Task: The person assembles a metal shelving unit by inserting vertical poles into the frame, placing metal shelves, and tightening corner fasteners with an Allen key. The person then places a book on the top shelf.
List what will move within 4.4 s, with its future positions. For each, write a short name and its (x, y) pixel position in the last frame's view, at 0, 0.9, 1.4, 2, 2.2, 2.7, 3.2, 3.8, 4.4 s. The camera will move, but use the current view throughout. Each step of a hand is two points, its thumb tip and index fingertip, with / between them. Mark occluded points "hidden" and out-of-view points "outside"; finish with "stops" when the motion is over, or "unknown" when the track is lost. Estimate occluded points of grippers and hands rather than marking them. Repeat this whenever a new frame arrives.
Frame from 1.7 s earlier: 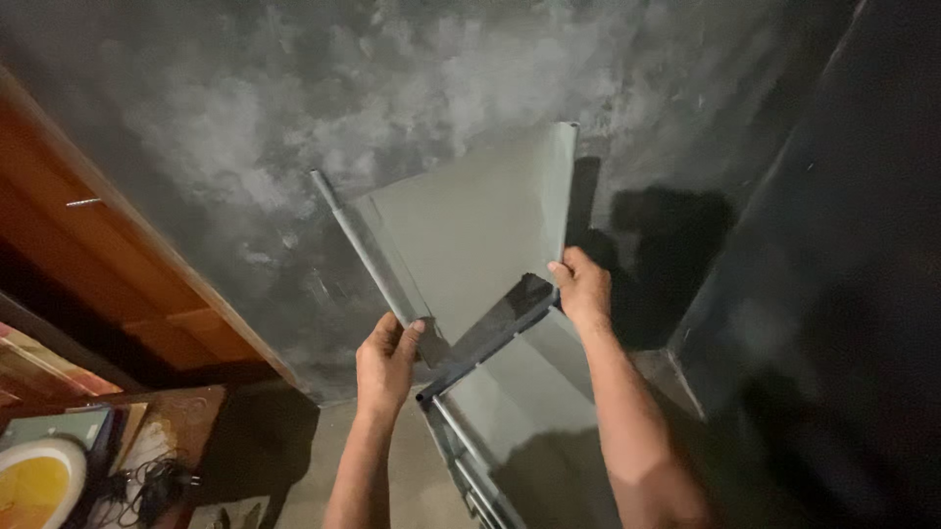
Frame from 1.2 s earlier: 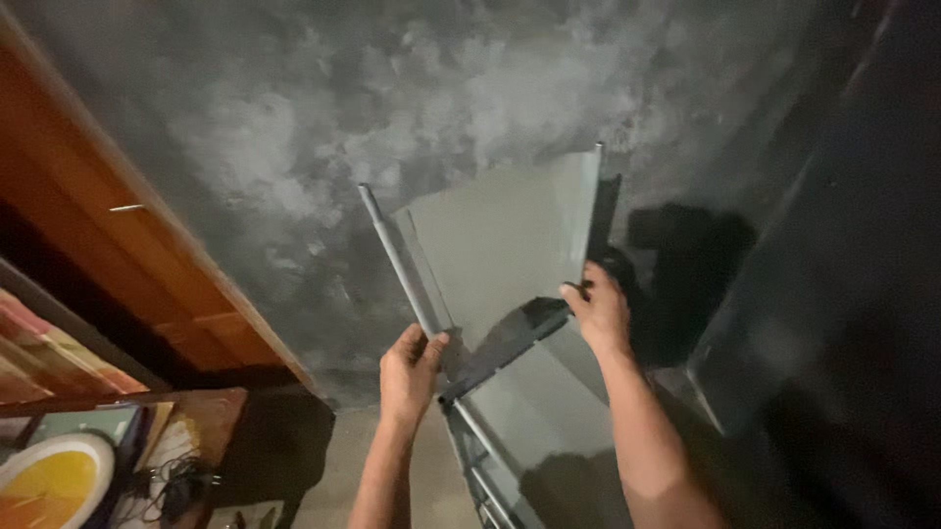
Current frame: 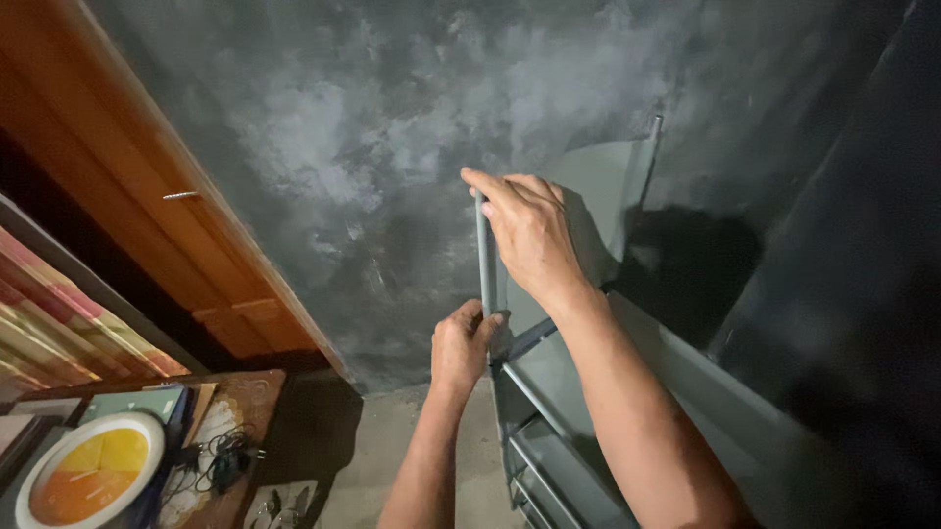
gray fabric side panel with two poles: (584, 228) (580, 225) (585, 233) (549, 220) (549, 220) (549, 220) (657, 191) (627, 170) (671, 207)
gray shelving unit frame: (588, 441) (588, 441) (588, 441) (588, 441) (588, 441) (588, 441) (700, 421) (634, 356) (646, 363)
left hand: (499, 317)/(489, 318) (492, 317)/(479, 327) (495, 324)/(480, 335) (464, 262)/(475, 256) (452, 196)/(480, 207) (607, 251)/(594, 273) (649, 305)/(640, 313) (661, 246)/(677, 246) (561, 377)/(569, 376)
right hand: (489, 207)/(470, 174) (478, 208)/(460, 179) (474, 217)/(463, 202) (571, 150)/(577, 113) (619, 125)/(629, 103) (681, 210)/(696, 205) (730, 248)/(747, 242) (625, 360)/(627, 380) (606, 361)/(609, 361)

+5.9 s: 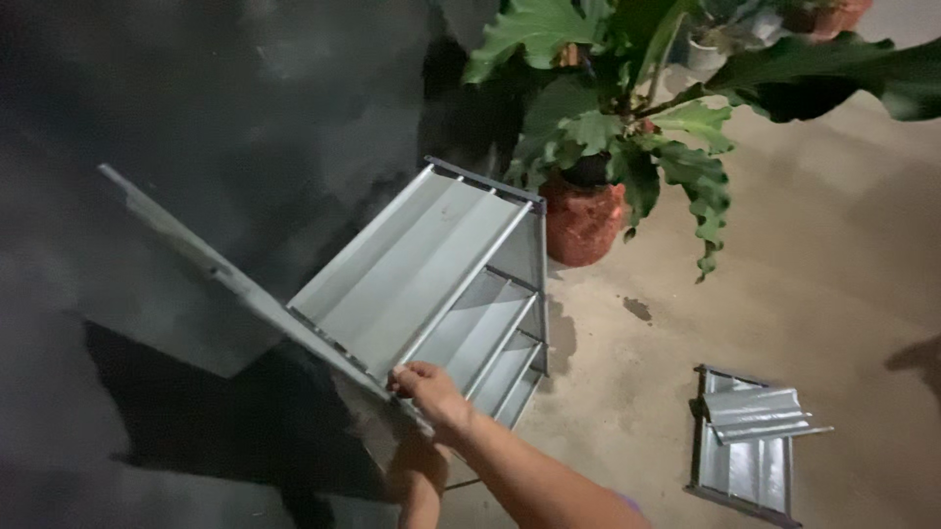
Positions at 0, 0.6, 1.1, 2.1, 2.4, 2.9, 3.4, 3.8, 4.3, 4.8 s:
gray fabric side panel with two poles: (757, 413) (757, 413) (757, 413) (757, 413) (756, 406) (760, 403) (790, 385) (809, 392) (759, 413) (774, 399)
gray shelving unit frame: (434, 309) (373, 434) stops
left hand: (439, 438)/(429, 454) (708, 330)/(698, 317) (865, 406)/(860, 395) (763, 414)/(756, 408) (748, 418)/(743, 408) (749, 409)/(746, 404) (764, 355)/(775, 351) (786, 349)/(770, 350) (757, 361)/(750, 354) (734, 360)/(737, 363)
right hand: (399, 369)/(395, 384) (710, 328)/(700, 321) (866, 411)/(850, 405) (763, 437)/(761, 442) (752, 431)/(759, 441) (762, 430)/(775, 433) (816, 428)/(822, 415) (875, 432)/(873, 434) (821, 440)/(823, 432) (802, 445)/(797, 443)

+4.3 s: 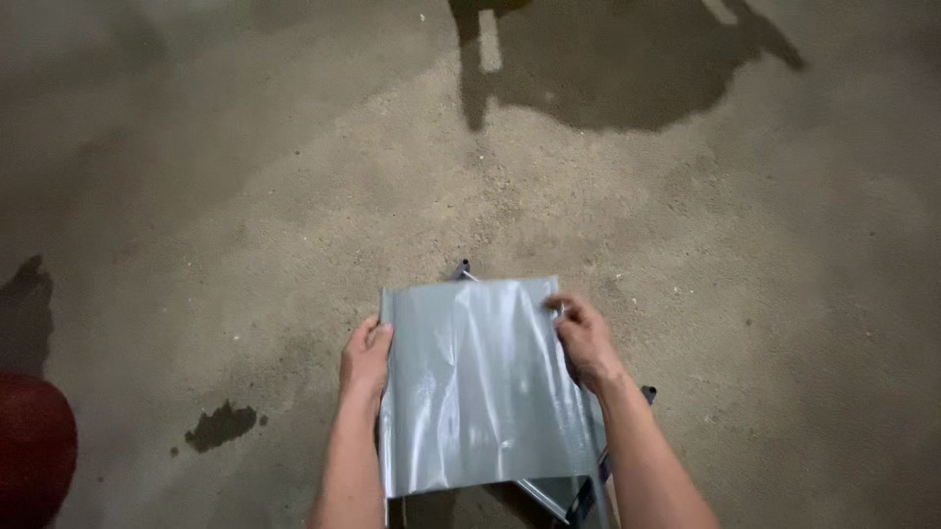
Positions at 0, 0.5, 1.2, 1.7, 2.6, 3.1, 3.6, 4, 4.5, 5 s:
gray fabric side panel with two poles: (478, 382) (470, 323) (454, 315) outside hidden hidden hidden hidden hidden hidden
left hand: (386, 329)/(376, 318) (372, 356)/(384, 347) (342, 385)/(331, 386) outside unknown
right hand: (558, 323)/(547, 304) (552, 340)/(546, 346) (562, 351)/(562, 337) unknown

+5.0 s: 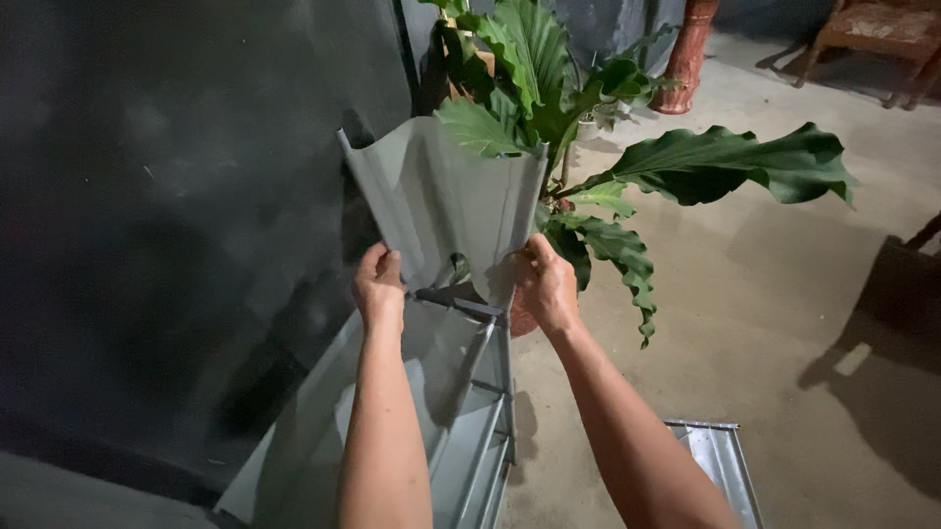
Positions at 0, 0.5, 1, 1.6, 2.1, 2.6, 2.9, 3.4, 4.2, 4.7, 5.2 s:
gray fabric side panel with two poles: (453, 210) (450, 220) (445, 222) (436, 230) (435, 245) (430, 241) (432, 248) (440, 253) (448, 255) (454, 249) (459, 246)
left hand: (394, 253)/(391, 245) (398, 251)/(392, 242) (397, 253)/(390, 245) (389, 259)/(387, 250) (388, 261)/(385, 249) (385, 259)/(379, 249) (382, 258)/(375, 247) (379, 249)/(373, 236) (366, 236)/(364, 219) (362, 244)/(358, 230) (363, 241)/(360, 229)
right hand: (515, 260)/(520, 248) (512, 269)/(517, 264) (508, 270)/(515, 268) (507, 282)/(515, 256) (502, 244)/(506, 220) (496, 235)/(501, 219) (505, 233)/(509, 222) (519, 221)/(527, 177) (435, 335)/(421, 316) stops

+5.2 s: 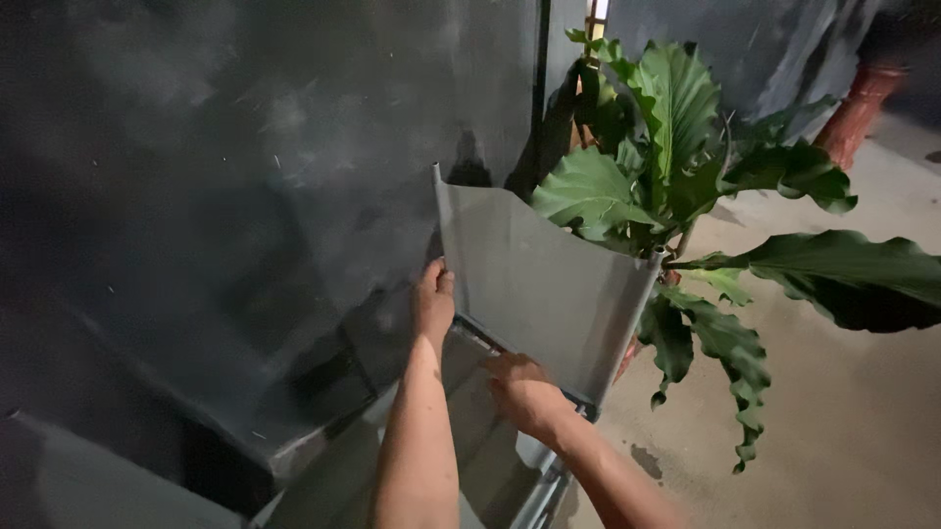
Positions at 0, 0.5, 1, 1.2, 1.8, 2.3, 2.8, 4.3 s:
gray fabric side panel with two poles: (538, 294) (533, 290) (535, 288) (531, 283) (510, 285) stops
left hand: (448, 271)/(448, 258) (445, 277)/(445, 264) (449, 213)/(447, 198) (443, 207)/(444, 198) (428, 215)/(409, 188) (510, 311)/(479, 271) (870, 511)/(879, 465) outside
right hand: (495, 382)/(481, 361) (497, 377)/(488, 354) (498, 354)/(485, 325) (500, 352)/(489, 324) (545, 348)/(534, 318) (660, 425)/(643, 395) outside outside

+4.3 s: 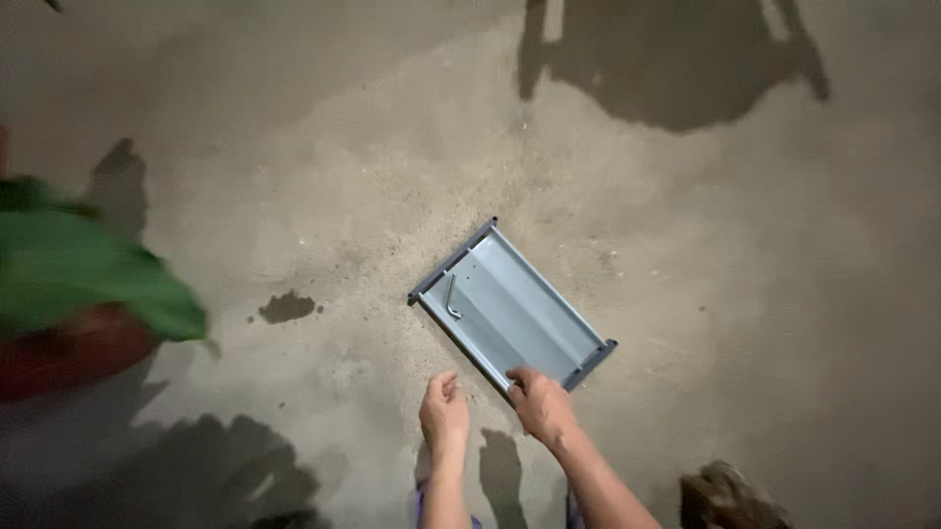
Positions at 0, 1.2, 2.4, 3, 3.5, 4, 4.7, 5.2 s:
gray shelf with dark end brackets: (510, 312) (515, 284) (488, 173) outside hidden hidden hidden hidden
metal Allen key: (450, 297) (460, 278) (553, 316) (723, 366) outside hidden hidden hidden
left hand: (456, 387)/(453, 373) (433, 278)/(429, 274) (416, 221)/(394, 232) unknown
right hand: (515, 388)/(512, 375) (470, 298)/(468, 295) (549, 336)/(547, 339) (694, 409)/(691, 344) unknown

